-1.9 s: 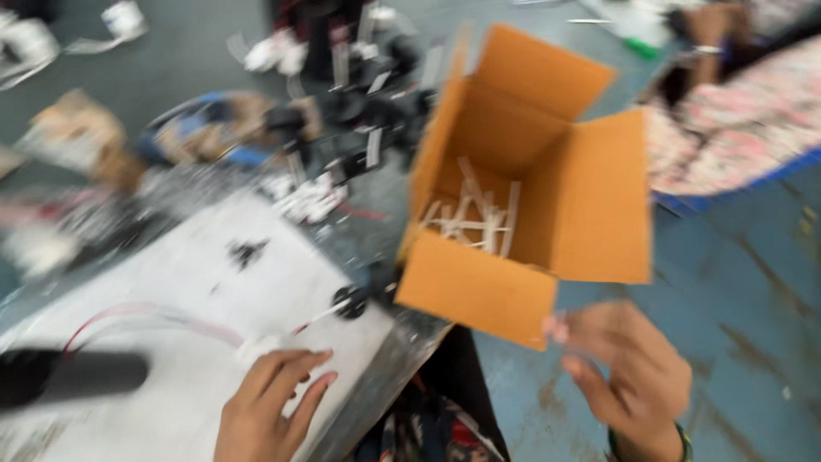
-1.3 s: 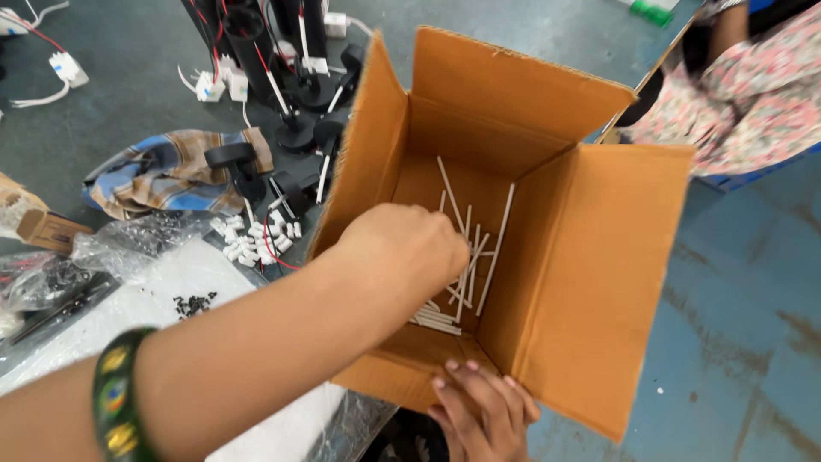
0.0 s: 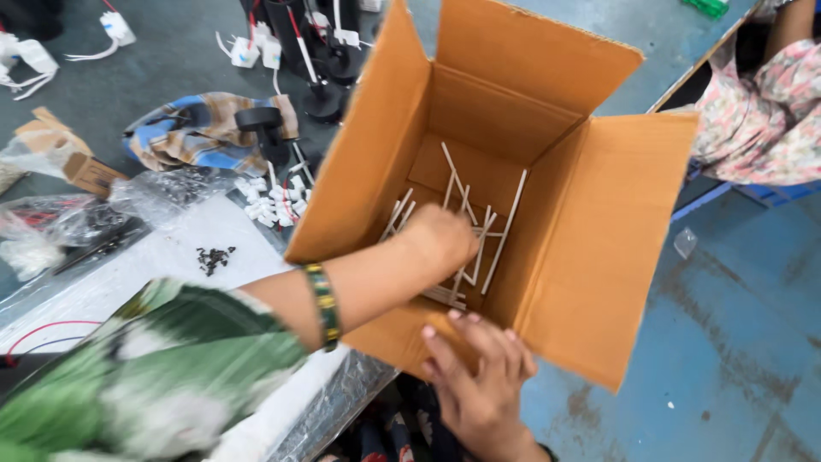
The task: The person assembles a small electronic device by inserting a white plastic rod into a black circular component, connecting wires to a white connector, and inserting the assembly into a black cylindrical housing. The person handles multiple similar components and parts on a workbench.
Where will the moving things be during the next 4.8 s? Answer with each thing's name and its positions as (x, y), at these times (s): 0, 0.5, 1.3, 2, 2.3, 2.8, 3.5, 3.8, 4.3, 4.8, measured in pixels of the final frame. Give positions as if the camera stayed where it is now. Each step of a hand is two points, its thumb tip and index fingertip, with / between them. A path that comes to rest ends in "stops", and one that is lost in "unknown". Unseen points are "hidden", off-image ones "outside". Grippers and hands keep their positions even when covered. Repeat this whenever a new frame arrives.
white LED driver with blue label and wires: (165, 373) (165, 373) (165, 378) (157, 372) (151, 378) (144, 379) (142, 363) (134, 366) (166, 384) (134, 407)
thin white plastic sleeve rod: hidden (321, 444) (315, 355) (307, 356) (301, 362) (277, 377) (246, 372) (228, 368) (236, 357) hidden
left hand: (452, 253)/(453, 249) (317, 453)/(315, 436) (250, 383)/(259, 374) (265, 379)/(261, 372) (263, 382)/(261, 377) (264, 395)/(261, 365) (243, 383)/(239, 366) (188, 387)/(180, 355) (223, 376)/(212, 353) (205, 385)/(194, 357)
right hand: (430, 361)/(432, 331) (351, 452)/(341, 435) (323, 356)/(317, 348) (317, 354)/(309, 347) (312, 359)/(304, 352) (294, 374)/(292, 368) (257, 375)/(250, 360) (255, 370)/(249, 360) (253, 345)/(254, 322) (240, 348)/(243, 338)

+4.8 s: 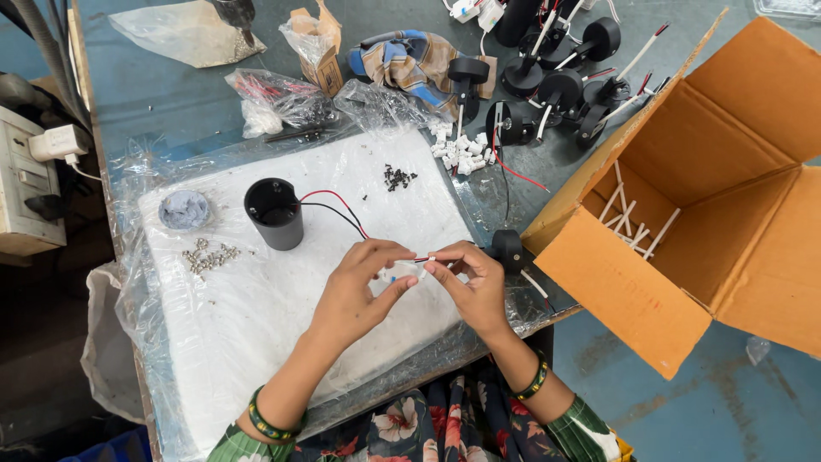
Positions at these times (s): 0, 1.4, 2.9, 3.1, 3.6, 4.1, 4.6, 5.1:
white LED driver with blue label and wires: (393, 276) (376, 262) (369, 257) (359, 253) (337, 248) (343, 246) (348, 237) (351, 237)
small white wire connector: hidden hidden hidden hidden hidden (448, 179) (431, 219) (429, 241)
left hand: (416, 282)/(412, 257) (407, 261)/(402, 245) (411, 257)/(412, 256) (403, 251)/(402, 252) (384, 251)/(382, 253) (388, 250)/(387, 252) (394, 243)/(395, 239) (406, 248)/(406, 245)
right hand: (429, 265)/(432, 258) (425, 257)/(422, 254) (441, 247)/(440, 250) (457, 238)/(456, 238) (454, 172)/(459, 151) (447, 187)/(451, 169) (435, 225)/(438, 213) (435, 245)/(426, 231)

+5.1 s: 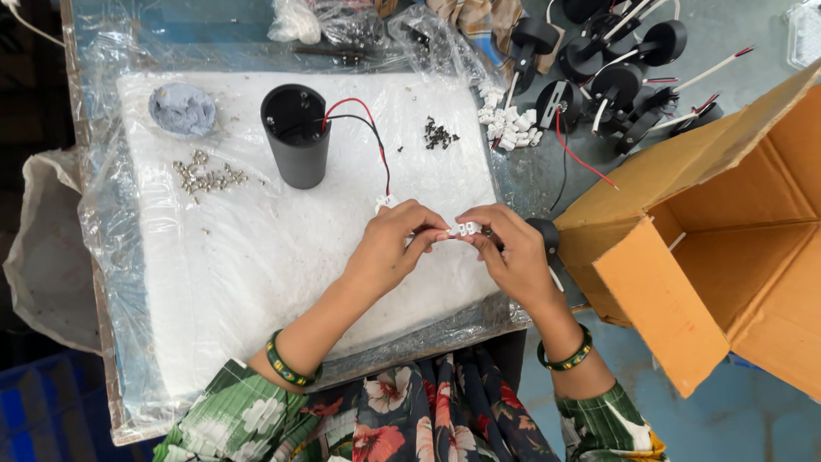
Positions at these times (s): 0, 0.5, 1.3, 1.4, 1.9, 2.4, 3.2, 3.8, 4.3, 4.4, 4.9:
white LED driver with blue label and wires: (386, 208) (391, 206) (392, 213) (392, 212) (402, 217) (401, 237) (396, 226) (387, 232) (391, 230) (398, 223) (401, 222)
small white wire connector: (466, 230) (463, 235) (464, 239) (466, 239) (472, 239) (467, 255) (468, 260) (467, 258) (466, 254) (462, 254) (472, 250)
left hand: (444, 234)/(444, 229) (447, 236)/(445, 233) (449, 247)/(449, 240) (452, 248)/(452, 242) (469, 245)/(456, 237) (463, 263)/(458, 256) (453, 262)/(448, 255) (456, 262)/(449, 255) (456, 258)/(449, 253) stops
right hand: (470, 235)/(465, 219) (476, 236)/(465, 222) (464, 246)/(458, 233) (466, 244)/(459, 235) (472, 246)/(466, 233) (467, 262)/(460, 251) (470, 263)/(464, 252) (467, 260)/(466, 250) (470, 254)/(457, 241) (471, 252)/(456, 241) (468, 262)/(465, 244)

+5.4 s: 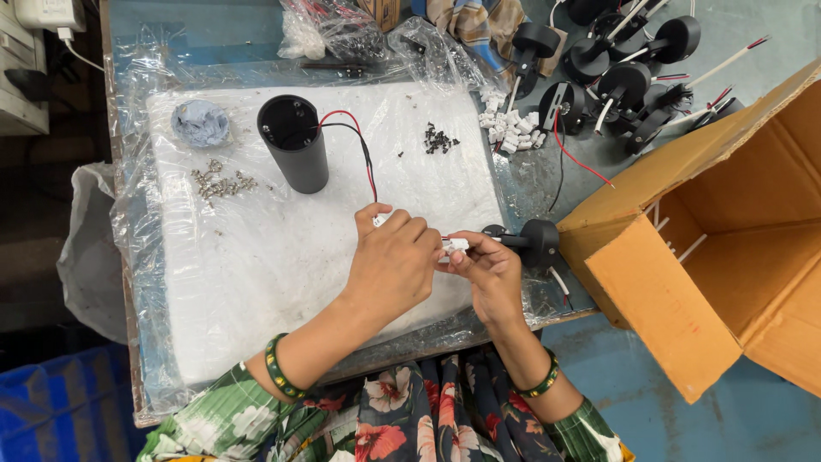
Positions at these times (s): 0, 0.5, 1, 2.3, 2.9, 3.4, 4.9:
black round mount with bracket and wires: (529, 241) (521, 244) (530, 248) (513, 254) (506, 255) (506, 254) (517, 259)
white LED driver with blue label and wires: (381, 221) (348, 198) (352, 198) (375, 214) (373, 207) (379, 208) (390, 202)
small white wire connector: (457, 246) (407, 245) (414, 247) (436, 243) (426, 249) (429, 244) (441, 253)
left hand: (435, 251)/(430, 252) (398, 244)/(401, 221) (413, 257)/(414, 241) (436, 261)/(434, 238) (423, 262)/(396, 237) (428, 257)/(423, 236) (412, 226)/(413, 210)
right hand: (454, 255)/(449, 238) (522, 244)/(526, 233) (449, 247)/(450, 238) (454, 255)/(460, 254) (440, 264)/(445, 260) (447, 256)/(451, 253) (531, 294)/(535, 285)

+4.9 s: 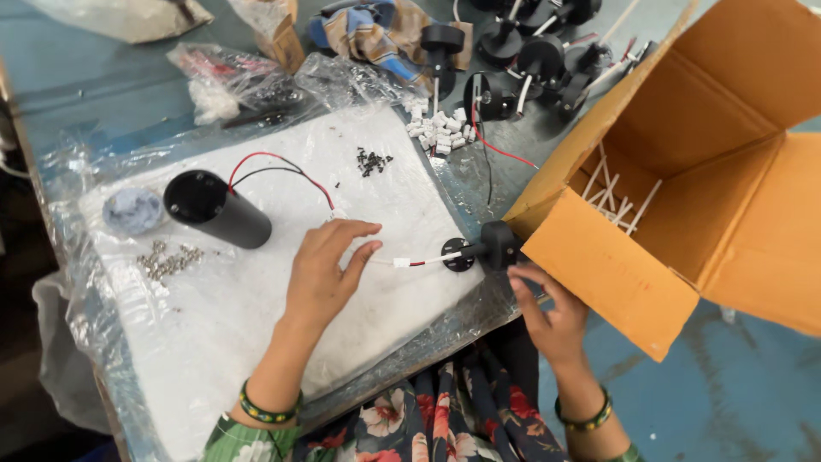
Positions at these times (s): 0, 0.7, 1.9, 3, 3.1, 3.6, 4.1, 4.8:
black round mount with bracket and wires: (489, 246) (489, 246) (478, 240) (470, 230) (470, 234) (439, 257) (396, 169) (395, 176)
white LED driver with blue label and wires: (340, 221) (340, 221) (354, 266) (330, 248) (323, 251) (262, 159) (163, 132) (204, 160)
thin white plastic sleeve rod: (380, 262) (380, 262) (391, 287) (376, 245) (375, 247) (323, 150) (183, 115) (204, 133)
small white wire connector: (402, 263) (402, 263) (419, 282) (413, 240) (419, 239) (386, 179) (239, 131) (243, 135)
left hand: (376, 244)/(373, 229) (331, 262)/(328, 250) (351, 285)/(351, 245) (335, 257)/(334, 234) (331, 270)/(327, 235) (277, 199)/(238, 167) (161, 147)/(134, 135) (204, 182)/(185, 152)
right hand: (515, 280)/(517, 270) (459, 300)/(458, 293) (472, 251)/(493, 210) (462, 242)/(483, 204) (464, 244)/(480, 207) (465, 260)/(428, 232) (394, 204)/(423, 129) (397, 203)/(415, 135)

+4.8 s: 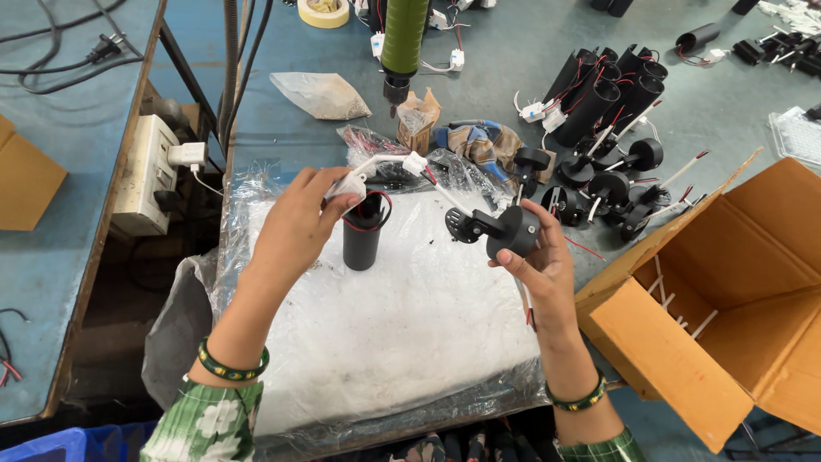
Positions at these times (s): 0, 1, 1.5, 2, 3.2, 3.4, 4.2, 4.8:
black cylindrical housing: (362, 232) (362, 232) (362, 232) (362, 232) (387, 208) (395, 217) (400, 284) (384, 280)
black round mount with bracket and wires: (502, 231) (480, 292) (512, 304) (513, 305) (527, 322) (522, 310) (522, 310) hidden
white LED driver with blue label and wires: (346, 187) hidden hidden hidden (411, 281) (411, 281) hidden hidden
thin white plastic sleeve rod: (382, 158) hidden hidden hidden (446, 281) (446, 281) hidden hidden
left hand: (360, 195)/(351, 172) (453, 331)/(443, 279) (486, 331)/(475, 286) (473, 325)/(466, 309) (427, 207)/(421, 170) (419, 194)/(408, 172) (407, 294)/(391, 260) (418, 325)/(398, 283)
right hand: (499, 253)/(523, 204) (477, 321)/(483, 262) (510, 310)/(501, 281) (521, 283)/(490, 281) (508, 342)/(528, 299) (478, 320)/(494, 277) (410, 308)/(406, 277) (472, 243)/(495, 217)

